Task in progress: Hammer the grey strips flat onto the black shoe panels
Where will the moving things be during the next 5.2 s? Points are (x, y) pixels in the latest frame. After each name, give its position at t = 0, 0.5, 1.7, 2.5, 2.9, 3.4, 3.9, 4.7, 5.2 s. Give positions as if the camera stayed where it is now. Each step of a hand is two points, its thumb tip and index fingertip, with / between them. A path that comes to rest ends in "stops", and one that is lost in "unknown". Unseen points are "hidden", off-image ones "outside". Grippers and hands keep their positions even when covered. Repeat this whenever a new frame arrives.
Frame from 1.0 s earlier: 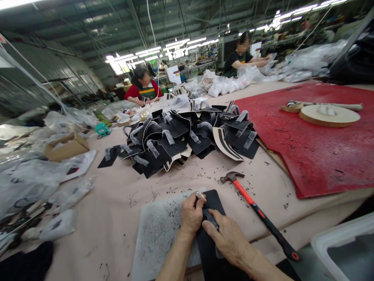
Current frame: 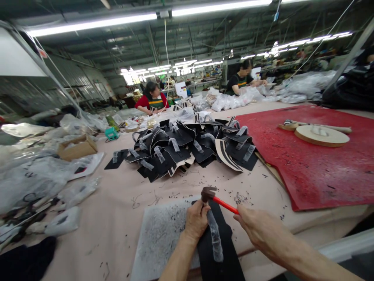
claw hammer with red and black handle: (244, 215) (250, 213) (254, 214) stops
small white-wrapped punch tool: (205, 204) (206, 201) hidden (181, 204) (174, 205) (188, 206) (190, 200) (198, 202) (197, 202)
black shoe panel with grey strip: (217, 244) (216, 241) (187, 207) hidden hidden hidden hidden hidden hidden
black shoe panel with grey strip: (228, 155) (228, 155) (228, 155) (222, 149) (209, 222) (206, 242) (208, 244) stops
right hand: (237, 211)/(242, 217) (240, 215)/(247, 223) (202, 185)/(193, 186) (223, 159)/(227, 158) (226, 223)/(221, 227) (220, 236)/(211, 211) (208, 234)/(199, 236) (206, 230)/(203, 235) (207, 230)/(202, 235)

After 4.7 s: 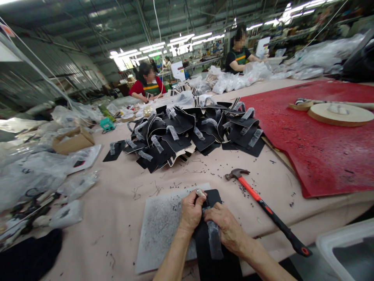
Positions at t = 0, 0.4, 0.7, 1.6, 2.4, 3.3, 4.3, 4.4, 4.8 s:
claw hammer with red and black handle: (262, 204) (262, 204) (262, 204) (257, 197) (261, 199) (266, 199) stops
small white-wrapped punch tool: (200, 194) (199, 193) (200, 193) (204, 195) (204, 195) (163, 182) (196, 190) (196, 189) (198, 192)
black shoe panel with grey strip: (215, 236) (214, 238) (213, 240) (214, 244) (212, 242) (213, 217) (215, 232) stops
left hand: (203, 195)/(205, 196) (202, 195)/(204, 195) (202, 196)/(205, 197) (205, 199)/(209, 200) (205, 200)/(209, 202) (166, 181)/(168, 182) (200, 192)/(201, 193) (200, 192)/(201, 193) (201, 193)/(204, 194)
right hand: (209, 222)/(206, 226) (211, 222)/(206, 226) (211, 223)/(205, 227) (248, 194)/(251, 205) (254, 199)/(261, 209) (229, 205)/(225, 203) (209, 213)/(209, 212) stops

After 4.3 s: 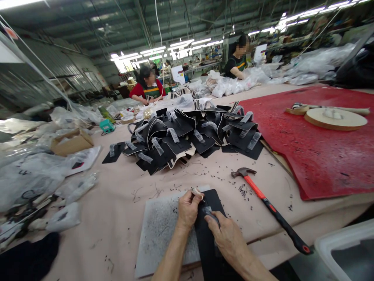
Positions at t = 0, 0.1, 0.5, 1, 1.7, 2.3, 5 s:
claw hammer with red and black handle: (265, 201) (265, 201) (265, 201) (264, 200) (258, 187) (255, 203) (261, 204)
small white-wrapped punch tool: (197, 192) (197, 191) (199, 194) (202, 196) (204, 195) (204, 197) hidden
left hand: (201, 194)/(202, 195) (201, 194)/(202, 195) (202, 195)/(205, 196) (205, 199)/(208, 199) (205, 201)/(208, 203) (205, 201)/(208, 203) unknown
right hand: (210, 216)/(209, 214) (210, 216)/(209, 215) (209, 216)/(209, 215) (263, 204)/(263, 203) (248, 202)/(250, 206) (249, 200)/(251, 203) (173, 148)/(174, 144)

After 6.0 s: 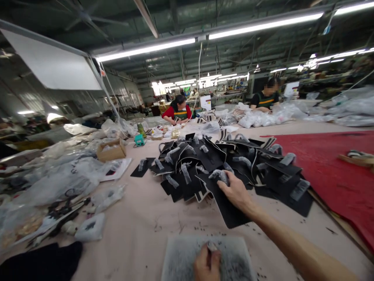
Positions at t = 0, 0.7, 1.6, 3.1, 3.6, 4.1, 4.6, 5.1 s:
claw hammer with red and black handle: outside outside outside (309, 277) outside stops
small white-wrapped punch tool: (212, 247) (218, 236) (231, 243) (235, 245) (232, 245) (201, 220) (232, 236) (235, 241)
black shoe panel with grey strip: (226, 197) outside outside outside outside outside outside outside
left hand: (217, 248)/(218, 253) (224, 238)/(224, 238) (234, 247)/(237, 246) (236, 253)/(241, 256) (236, 251)/(238, 254) (207, 223)/(205, 221) (238, 241)/(237, 246) (240, 245)/(241, 244)
right hand: (220, 181)/(221, 173) outside/(238, 274) outside (302, 280)/outside outside (263, 280)/(266, 276) outside/(248, 275) outside

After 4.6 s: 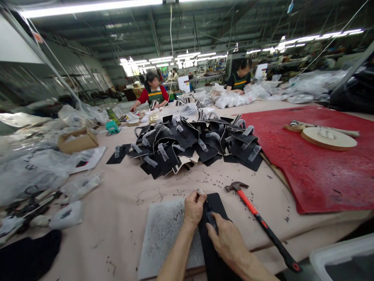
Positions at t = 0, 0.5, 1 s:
small white-wrapped punch tool: (200, 193) (203, 196) (208, 197)
left hand: (205, 195)/(204, 198) (206, 197)/(207, 197) (209, 201)/(212, 202)
right hand: (211, 223)/(212, 215) (213, 221)/(211, 219) (242, 211)/(243, 204)

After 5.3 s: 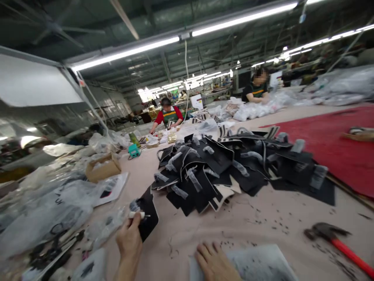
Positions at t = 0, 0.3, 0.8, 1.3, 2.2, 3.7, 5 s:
claw hammer with red and black handle: (354, 258) (354, 258) (354, 258) (354, 258) (354, 258) outside outside
small white-wrapped punch tool: (136, 215) outside outside outside (272, 260) (282, 264) (275, 263)
black shoe panel with grey strip: (144, 213) (224, 278) outside outside outside outside outside
left hand: (140, 212)/(142, 215) outside/(210, 272) outside outside (279, 264)/(276, 258) (288, 275)/(296, 277) (283, 267)/(284, 269)
right hand: (196, 276)/(193, 262) (267, 273)/(255, 272) outside outside outside outside outside

